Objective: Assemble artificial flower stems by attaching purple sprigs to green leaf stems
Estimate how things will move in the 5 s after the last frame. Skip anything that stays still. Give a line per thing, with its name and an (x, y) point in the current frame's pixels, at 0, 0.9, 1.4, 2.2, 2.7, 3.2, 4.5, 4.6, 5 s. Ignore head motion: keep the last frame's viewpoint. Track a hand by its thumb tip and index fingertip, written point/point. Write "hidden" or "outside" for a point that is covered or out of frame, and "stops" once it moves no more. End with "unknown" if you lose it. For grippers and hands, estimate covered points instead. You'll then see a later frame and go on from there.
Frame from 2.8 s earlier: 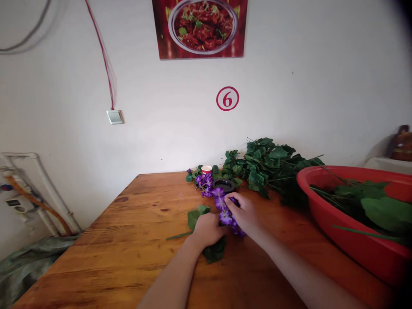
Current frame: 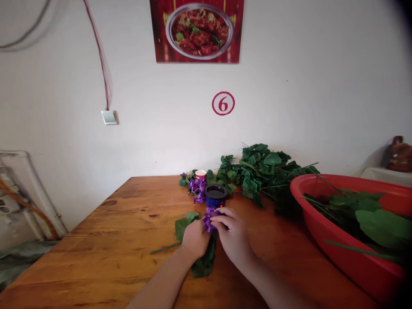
purple flower sprig: (210, 220) (217, 189) (218, 182) (224, 185) (240, 205) (240, 206) stops
left hand: (210, 225)/(212, 230) (217, 228)/(214, 229) (220, 235)/(214, 235) (217, 225)/(210, 234) (215, 220)/(209, 230) stops
right hand: (217, 219)/(211, 220) (221, 186)/(217, 187) (222, 180)/(218, 180) (226, 185)/(225, 183) (241, 201)/(242, 199) (241, 202)/(242, 200) (241, 206)/(244, 201) stops

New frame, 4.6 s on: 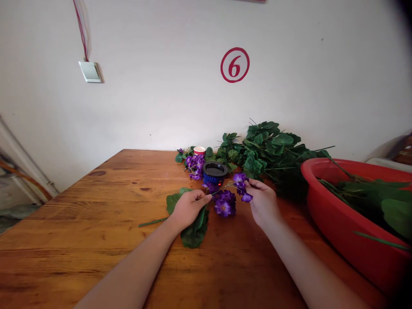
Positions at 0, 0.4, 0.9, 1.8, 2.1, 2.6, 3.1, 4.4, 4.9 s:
green leaf stem with purple flowers: (192, 216) (193, 216) (192, 217) (191, 218) (190, 216) (185, 213) stops
purple flower sprig: (242, 186) (241, 186) (241, 186) (242, 193) (239, 198) (232, 202) (229, 205) stops
left hand: (211, 195)/(202, 207) (211, 196)/(202, 206) (211, 195)/(202, 206) (210, 199)/(203, 208) (209, 198)/(203, 207) (218, 203)/(202, 213) (217, 206)/(210, 213) stops
right hand: (242, 185)/(244, 179) (242, 185)/(244, 179) (242, 184)/(244, 180) (242, 180)/(241, 184) (231, 196)/(229, 190) (230, 199)/(227, 204) (228, 203)/(228, 208) stops

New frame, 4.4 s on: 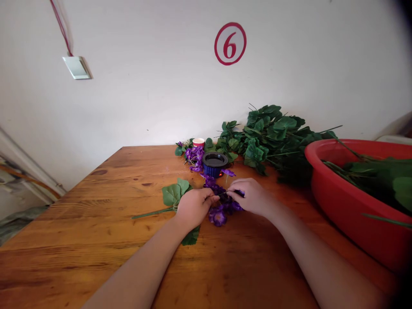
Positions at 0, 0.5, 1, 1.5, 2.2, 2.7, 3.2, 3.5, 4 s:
green leaf stem with purple flowers: (183, 206) (183, 207) (180, 206) (178, 208) (177, 208) (192, 205) (193, 204) stops
purple flower sprig: (230, 194) (230, 195) (224, 199) (221, 199) (221, 199) (226, 188) stops
left hand: (216, 197)/(210, 205) (216, 197)/(210, 206) (214, 199)/(210, 205) (209, 200)/(210, 205) (210, 199)/(209, 205) (207, 189)/(207, 195) (205, 188)/(206, 192) (204, 192)/(202, 202) (201, 207)/(203, 207)
right hand: (229, 192)/(229, 197) (228, 194)/(229, 200) (228, 197)/(226, 203) (226, 199)/(230, 206) (226, 196)/(222, 200) (231, 183)/(228, 188) (233, 182)/(231, 186) (233, 184)/(230, 188) (233, 187)/(232, 193)

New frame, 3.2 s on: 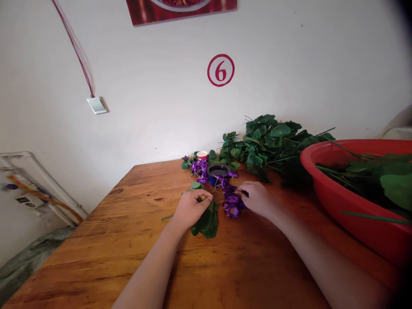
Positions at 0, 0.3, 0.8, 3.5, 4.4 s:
left hand: (211, 199)/(213, 202) (211, 203)/(210, 212) (210, 217)/(211, 217) (217, 217)/(217, 210) (210, 209)/(215, 212)
right hand: (237, 191)/(236, 195) (237, 192)/(236, 197) (238, 195)/(238, 201) (212, 207)/(215, 213) (210, 212)/(206, 196)

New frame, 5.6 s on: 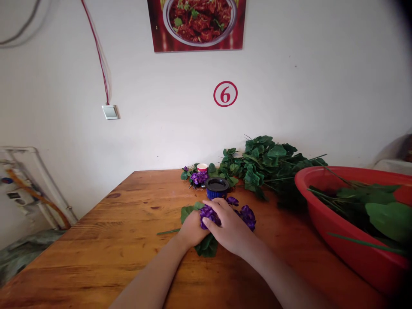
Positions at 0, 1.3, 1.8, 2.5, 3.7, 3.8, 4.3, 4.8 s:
purple flower sprig: (209, 215) (210, 218) (209, 218) (208, 217) (229, 202) (229, 203) (229, 201) (226, 204)
left hand: (213, 224)/(212, 228) (207, 223)/(213, 225) (211, 220)/(214, 226) (210, 221)/(211, 227) (214, 225)/(212, 223) (213, 225)/(212, 223) (213, 221)/(205, 219) (208, 226)/(211, 222)
right hand: (208, 218)/(203, 201) (213, 215)/(202, 208) (219, 213)/(205, 213) (219, 213)/(206, 213) (234, 196)/(229, 190) (235, 196)/(230, 190) (237, 194)/(231, 190) (234, 198)/(228, 193)

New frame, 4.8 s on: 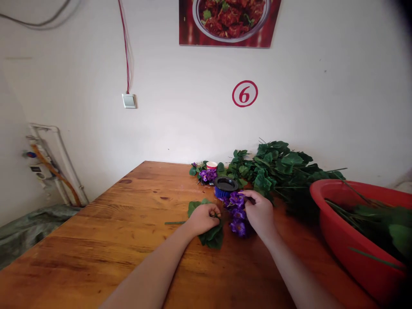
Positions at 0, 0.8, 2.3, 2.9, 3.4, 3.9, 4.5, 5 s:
purple flower sprig: (236, 204) (231, 181) (234, 180) (234, 179) (248, 201) (242, 204) (241, 205) (247, 207)
left hand: (216, 223)/(219, 220) (216, 221)/(219, 222) (217, 221)/(220, 222) (216, 222)/(220, 221) (223, 213)/(219, 220) stops
right hand: (246, 199)/(240, 194) (239, 180)/(232, 179) (240, 179)/(234, 177) (240, 176)/(234, 173) (252, 198)/(251, 193) (249, 199)/(245, 195) (248, 200)/(245, 195) (245, 200)/(244, 191)

